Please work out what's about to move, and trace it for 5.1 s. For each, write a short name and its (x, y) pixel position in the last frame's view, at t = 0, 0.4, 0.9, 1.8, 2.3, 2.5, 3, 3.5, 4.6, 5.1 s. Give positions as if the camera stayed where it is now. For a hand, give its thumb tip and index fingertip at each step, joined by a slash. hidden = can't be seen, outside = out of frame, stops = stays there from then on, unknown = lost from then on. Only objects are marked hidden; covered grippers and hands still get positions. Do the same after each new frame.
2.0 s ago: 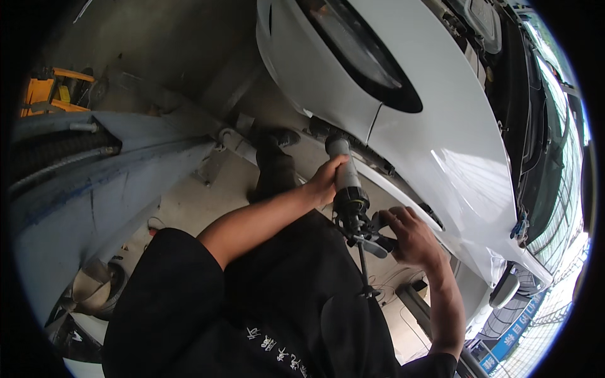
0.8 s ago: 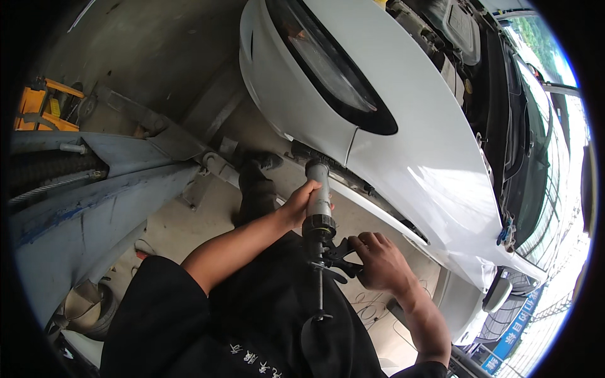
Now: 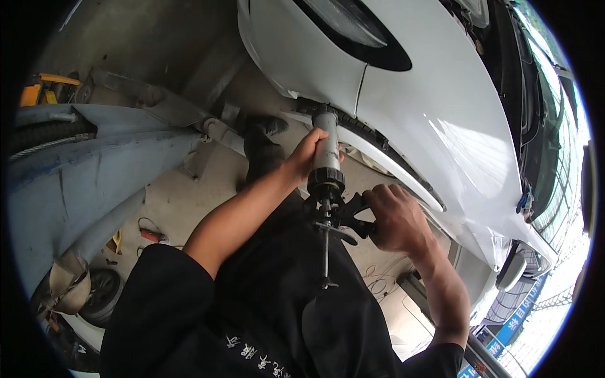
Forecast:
silver caulking gun: (326, 175) (330, 177) (337, 182) (340, 179) (343, 181) (341, 182) (345, 180) (364, 188) (300, 168) (277, 155)
left hand: (326, 132)/(336, 142) (326, 134)/(337, 144) (332, 139)/(342, 149) (337, 137)/(347, 143) (338, 139)/(348, 145) (338, 140)/(347, 145) (338, 139)/(347, 144) (355, 145)/(361, 150) (291, 135)/(305, 144) (275, 127)/(287, 138)
right hand: (372, 219)/(369, 198) (377, 221)/(376, 199) (389, 213)/(385, 196) (390, 221)/(389, 201) (397, 224)/(394, 202) (391, 221)/(384, 195) (400, 219)/(394, 196) (425, 228)/(411, 201) (347, 197)/(334, 166) (325, 183)/(311, 157)

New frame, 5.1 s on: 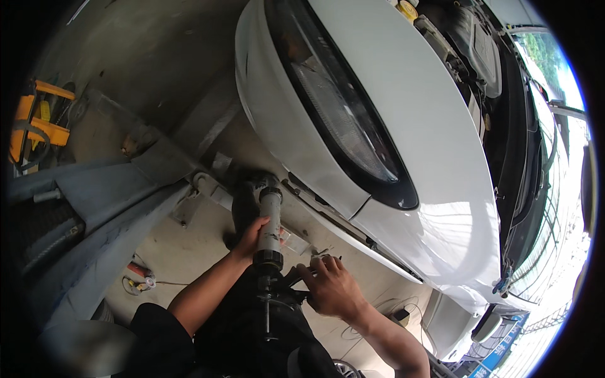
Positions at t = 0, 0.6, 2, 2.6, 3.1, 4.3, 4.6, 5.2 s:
silver caulking gun: (268, 253) (261, 251) (268, 231) (257, 226) stops
left hand: (267, 217)/(278, 226) (258, 214)/(271, 224) (274, 206)/(285, 208) (269, 201)/(277, 208) stops
right hand: (313, 290)/(301, 267) (303, 285)/(296, 264) (301, 273)/(295, 253) (281, 260)/(281, 245) (278, 253)/(280, 246) (277, 254)/(279, 247) (278, 255)/(281, 253) (278, 254)/(281, 252)

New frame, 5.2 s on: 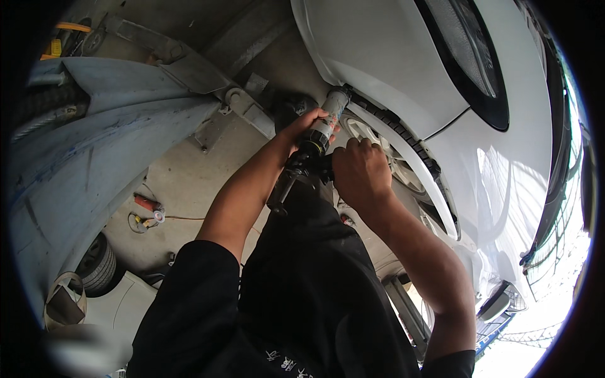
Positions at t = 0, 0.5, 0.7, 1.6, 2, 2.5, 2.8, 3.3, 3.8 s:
silver caulking gun: (316, 139) (315, 137) (314, 138) (300, 147) (309, 165) (376, 287) (367, 286) (370, 229) (346, 161)
left hand: (327, 112)/(336, 122) (326, 111)/(333, 119) (326, 112)/(333, 121) (312, 117)/(321, 130) (313, 135)/(318, 147) (393, 259)/(380, 259) (384, 267)/(371, 263) (308, 149)/(305, 150) (337, 117)/(339, 116)
right hand: (346, 165)/(349, 165) (346, 164)/(349, 163) (345, 165)/(347, 162) (332, 172)/(335, 165) (356, 220)/(358, 200) (386, 334)/(398, 325) (361, 330)/(375, 317) (350, 260)/(359, 245) (340, 182)/(340, 175)

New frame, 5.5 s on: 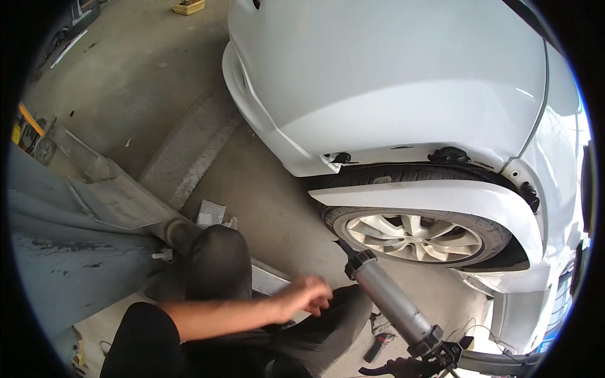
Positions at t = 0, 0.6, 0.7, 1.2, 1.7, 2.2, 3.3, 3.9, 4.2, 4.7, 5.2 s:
silver caulking gun: (416, 331) (376, 352) (375, 353) (306, 339) (274, 376) (436, 309) (359, 343) stops
white wheel arch trim: (477, 198) (477, 198) (477, 198) (477, 198) (477, 198) (477, 198) (477, 198) (482, 195) (488, 201) (490, 199) (490, 194)
left hand: (327, 285)/(329, 290) (363, 293)/(379, 287) (365, 291)/(382, 284) (306, 245)/(339, 265) (249, 234)/(289, 256) (322, 268)/(322, 274) (281, 219)/(288, 226) (280, 218)/(284, 210) (282, 222)/(288, 218) (298, 219)/(304, 222) (311, 215)/(315, 219)
right hand: outside/(414, 356) outside/(410, 361) outside/(412, 358) outside/(374, 359) outside/(328, 361) (436, 349)/(438, 334) (345, 342)/(341, 342) (417, 206)/(414, 188) (433, 202)/(422, 194) (439, 199)/(429, 192) (451, 194)/(439, 192)

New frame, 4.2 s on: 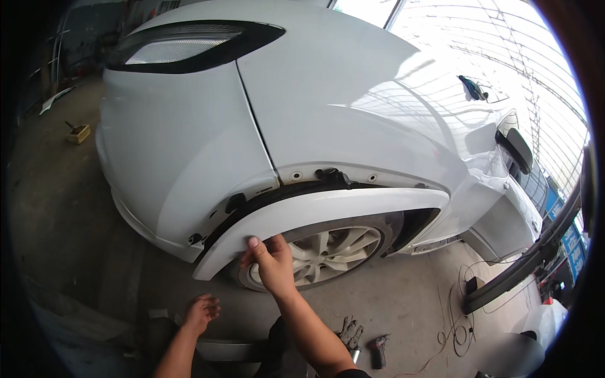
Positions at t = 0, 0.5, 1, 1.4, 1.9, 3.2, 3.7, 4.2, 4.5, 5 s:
white wheel arch trim: (298, 209) (297, 206) (302, 201) (299, 198) (289, 201) (306, 191) (299, 192) (290, 198) (289, 195) (297, 204)
left hand: (205, 300)/(209, 295) (210, 292)/(218, 292) (217, 285)/(223, 287) (215, 272)/(220, 274) (197, 267)/(188, 261) (213, 261)/(223, 262) (213, 255)/(224, 257) (213, 262)/(220, 264) (211, 264)/(217, 262) (209, 277)/(213, 271)
right hand: (253, 236)/(251, 234) (254, 232)/(254, 230) (267, 222)/(267, 225) (275, 212)/(274, 219) (278, 211)/(273, 217) (281, 205)/(277, 213) (278, 205)/(273, 213) (255, 223)/(258, 223) (292, 244)/(291, 243) (326, 367)/(323, 374)

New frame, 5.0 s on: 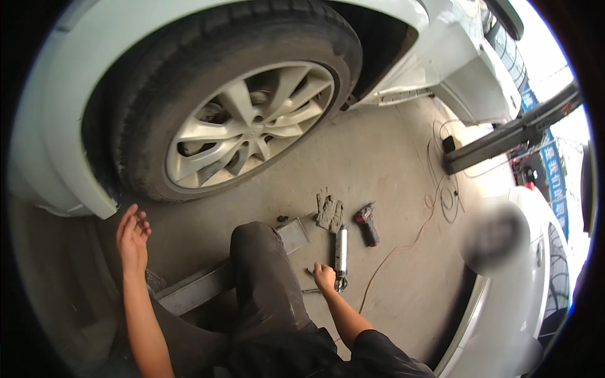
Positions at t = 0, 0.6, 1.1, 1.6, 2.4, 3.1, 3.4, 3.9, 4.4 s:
small dark nozzle tip: (282, 219) (285, 197) (260, 190) (146, 247) (105, 193) (99, 197) (100, 246) (164, 241) (195, 219)
left hand: (132, 219)/(135, 208) (123, 297)/(121, 293) (137, 297)/(130, 291) (140, 262)/(132, 254) (102, 205)/(100, 200) (99, 208)/(92, 200) (99, 257)/(93, 252) (164, 250)/(156, 246) (195, 228)/(187, 227)
right hand: (315, 261)/(315, 269) (284, 208)/(288, 205) (256, 197)/(259, 196) (141, 252)/(148, 255) (127, 207)/(135, 193) (135, 218)/(138, 200) (141, 222)/(144, 205) (163, 248)/(170, 250) (193, 224)/(198, 229)

